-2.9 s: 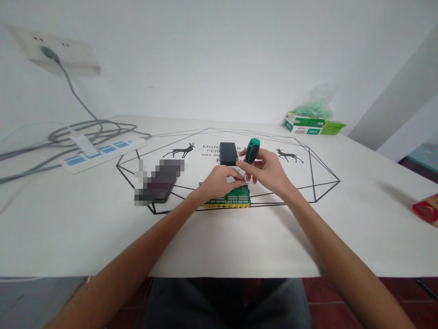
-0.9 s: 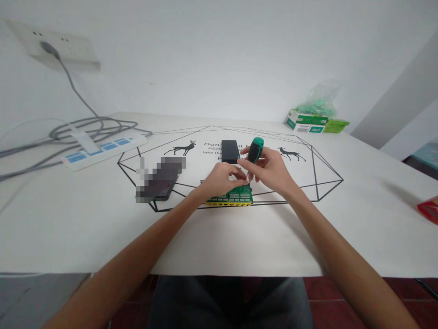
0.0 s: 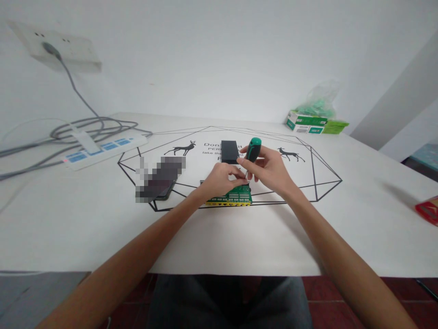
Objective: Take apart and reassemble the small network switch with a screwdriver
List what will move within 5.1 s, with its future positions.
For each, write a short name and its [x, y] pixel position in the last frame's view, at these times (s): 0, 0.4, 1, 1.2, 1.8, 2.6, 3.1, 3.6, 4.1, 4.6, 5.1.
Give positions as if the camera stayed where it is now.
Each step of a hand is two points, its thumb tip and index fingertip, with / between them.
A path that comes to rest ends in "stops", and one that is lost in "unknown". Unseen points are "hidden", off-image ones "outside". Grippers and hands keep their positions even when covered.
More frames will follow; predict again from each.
green and black screwdriver: [251, 156] [251, 155] [251, 154] [254, 153] [259, 152] [266, 149] [262, 152] [262, 152] [259, 154] [256, 156] [251, 159]
network switch with green circuit board and yellow ports: [228, 195] [228, 195] [228, 195] [228, 195] [228, 195] [228, 195] [228, 195] [228, 195] [227, 194] [238, 196] [238, 195]
left hand: [247, 181]/[248, 183] [248, 182]/[247, 183] [246, 180]/[247, 185] [246, 179]/[248, 184] [247, 184]/[246, 184] [220, 170]/[222, 173] [222, 171]/[219, 174] [224, 171]/[223, 174] [229, 182]/[230, 186] [239, 183]/[240, 186] [240, 182]/[240, 186]
right hand: [237, 161]/[240, 158] [240, 158]/[243, 151] [241, 158]/[245, 153] [242, 156]/[245, 151] [247, 149]/[252, 144] [255, 145]/[260, 144] [250, 149]/[257, 148] [250, 150]/[257, 149] [247, 151]/[252, 153] [242, 155]/[249, 156] [240, 158]/[245, 159]

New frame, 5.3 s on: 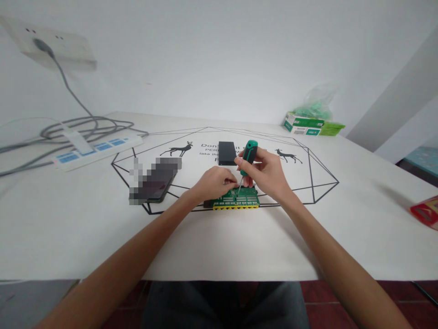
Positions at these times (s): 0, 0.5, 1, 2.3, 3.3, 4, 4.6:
left hand: [235, 184]/[236, 188] [235, 183]/[237, 189] [235, 183]/[237, 186] [241, 194]/[242, 195] stops
right hand: [235, 160]/[240, 162] [232, 165]/[238, 163] [230, 170]/[233, 168] [229, 168]/[228, 167] [229, 172]/[229, 172] stops

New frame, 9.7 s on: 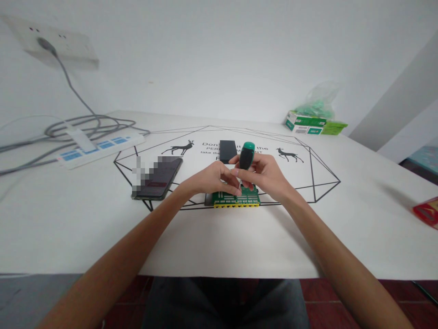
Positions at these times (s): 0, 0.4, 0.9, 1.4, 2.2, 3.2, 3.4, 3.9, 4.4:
right hand: [231, 175]/[230, 167] [230, 174]/[228, 168] [230, 178]/[230, 168] [230, 175]/[230, 168] [229, 172]/[232, 166] [229, 173]/[231, 165] [229, 173]/[231, 166] [231, 166]/[232, 163] [234, 161]/[237, 164]

